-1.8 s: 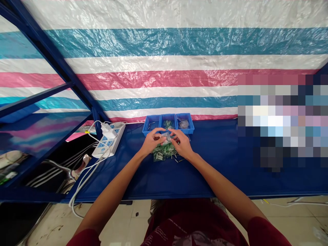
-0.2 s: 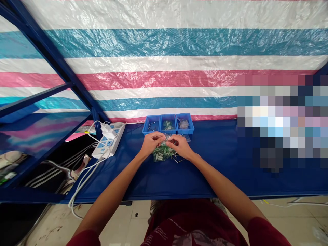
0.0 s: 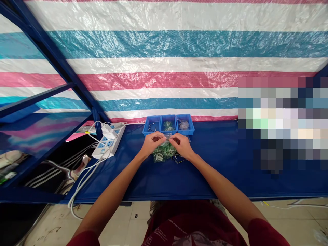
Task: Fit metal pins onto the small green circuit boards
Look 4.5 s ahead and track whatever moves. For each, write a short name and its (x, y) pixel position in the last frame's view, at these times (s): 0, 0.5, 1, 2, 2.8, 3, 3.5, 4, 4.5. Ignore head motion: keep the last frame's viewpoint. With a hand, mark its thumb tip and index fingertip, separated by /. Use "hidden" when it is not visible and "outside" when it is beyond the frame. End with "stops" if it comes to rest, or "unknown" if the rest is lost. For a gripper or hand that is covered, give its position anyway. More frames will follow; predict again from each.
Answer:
small clear plastic bag: (168, 137) (167, 137) (169, 138) (182, 129) hidden hidden hidden hidden hidden
right hand: (169, 139)/(170, 143) (169, 139)/(169, 138) (170, 138)/(171, 139) (180, 132)/(179, 134) (176, 135)/(175, 137) (176, 134)/(175, 136) (170, 138)/(174, 143) (170, 140)/(172, 147) (169, 140)/(170, 143)

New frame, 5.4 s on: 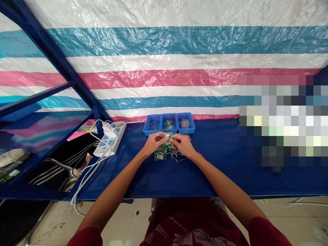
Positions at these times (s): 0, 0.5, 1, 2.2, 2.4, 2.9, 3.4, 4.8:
small green bag of metal pins: (169, 137) (170, 138) (168, 137) (169, 137) (169, 137) (166, 138) (168, 137) (167, 130)
left hand: (169, 138)/(165, 141) (168, 138)/(164, 143) (169, 139)/(167, 141) (167, 136)/(164, 140) (166, 135)/(162, 140) (161, 130)/(163, 129) (169, 138)/(167, 141) (168, 136)/(165, 138)
right hand: (169, 139)/(175, 146) (166, 142)/(175, 147) (172, 135)/(173, 139) (172, 137)/(171, 137) (176, 136)/(171, 130) (172, 138)/(170, 137) (172, 136)/(171, 138) (170, 137)/(172, 143)

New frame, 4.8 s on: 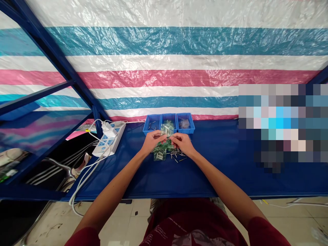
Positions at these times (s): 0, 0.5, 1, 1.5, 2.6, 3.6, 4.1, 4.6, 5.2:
small green bag of metal pins: (167, 130) (165, 129) (169, 123) (169, 123) (169, 123) hidden hidden hidden hidden
left hand: (168, 136)/(165, 138) (166, 133)/(164, 135) (163, 122)/(163, 121) (150, 141)/(151, 139) (165, 135)/(166, 134) (166, 134)/(165, 129) (168, 138)/(165, 141) (166, 134)/(164, 138) (168, 138)/(165, 135)
right hand: (170, 138)/(172, 143) (172, 136)/(170, 139) (173, 135)/(170, 138) (173, 137)/(171, 139) (172, 136)/(170, 136) (173, 136)/(169, 133) (174, 134)/(172, 136) (174, 136)/(169, 134) (171, 136)/(174, 142)

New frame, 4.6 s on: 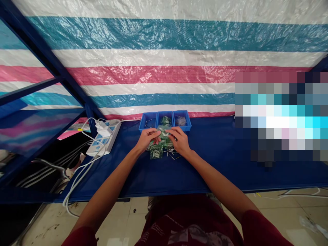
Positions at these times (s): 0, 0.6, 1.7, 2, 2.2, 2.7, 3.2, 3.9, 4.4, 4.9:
left hand: (161, 132)/(160, 136) (164, 136)/(161, 133) (165, 137)/(161, 138) (164, 135)/(160, 137) (162, 135)/(160, 136) (165, 137)/(162, 138) (164, 135)/(161, 135) (160, 131)/(162, 129) (163, 135)/(161, 135) (164, 135)/(159, 140)
right hand: (170, 134)/(165, 132) (167, 134)/(170, 140) (168, 133)/(168, 136) (167, 134)/(167, 136) (165, 136)/(166, 138) (167, 134)/(167, 137) (168, 133)/(166, 135) (170, 133)/(167, 133) (166, 135)/(167, 137) (166, 135)/(171, 141)

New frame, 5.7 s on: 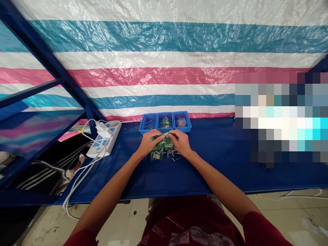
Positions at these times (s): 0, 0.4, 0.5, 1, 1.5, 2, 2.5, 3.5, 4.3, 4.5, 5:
small green bag of metal pins: (166, 135) (164, 134) (164, 135) (164, 132) (165, 129) (165, 122) (165, 122) (165, 122) hidden hidden hidden
left hand: (165, 136)/(162, 139) (164, 136)/(162, 138) (165, 136)/(162, 139) (164, 136)/(162, 132) (164, 134)/(161, 130) (162, 124)/(157, 119) (163, 137)/(163, 137) (161, 132)/(159, 133) (163, 134)/(162, 134) stops
right hand: (169, 134)/(167, 134) (165, 137)/(169, 142) (164, 138)/(169, 143) (167, 135)/(171, 142) (167, 134)/(168, 137) (175, 130)/(172, 133) (174, 130)/(171, 134) (170, 133)/(168, 131) (168, 134)/(170, 139) (168, 134)/(169, 139) (169, 134)/(168, 137)

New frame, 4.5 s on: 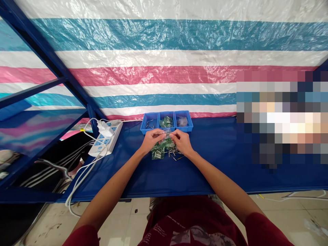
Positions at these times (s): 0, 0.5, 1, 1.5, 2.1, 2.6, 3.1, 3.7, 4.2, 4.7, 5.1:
left hand: (166, 135)/(165, 135) (166, 134)/(164, 135) (167, 136)/(167, 136) (168, 137)/(168, 139) (166, 134)/(164, 133) (164, 133)/(163, 135) (163, 131)/(162, 133) (166, 134)/(166, 134) (166, 134)/(165, 135) (166, 136)/(166, 138) (158, 128)/(160, 129)

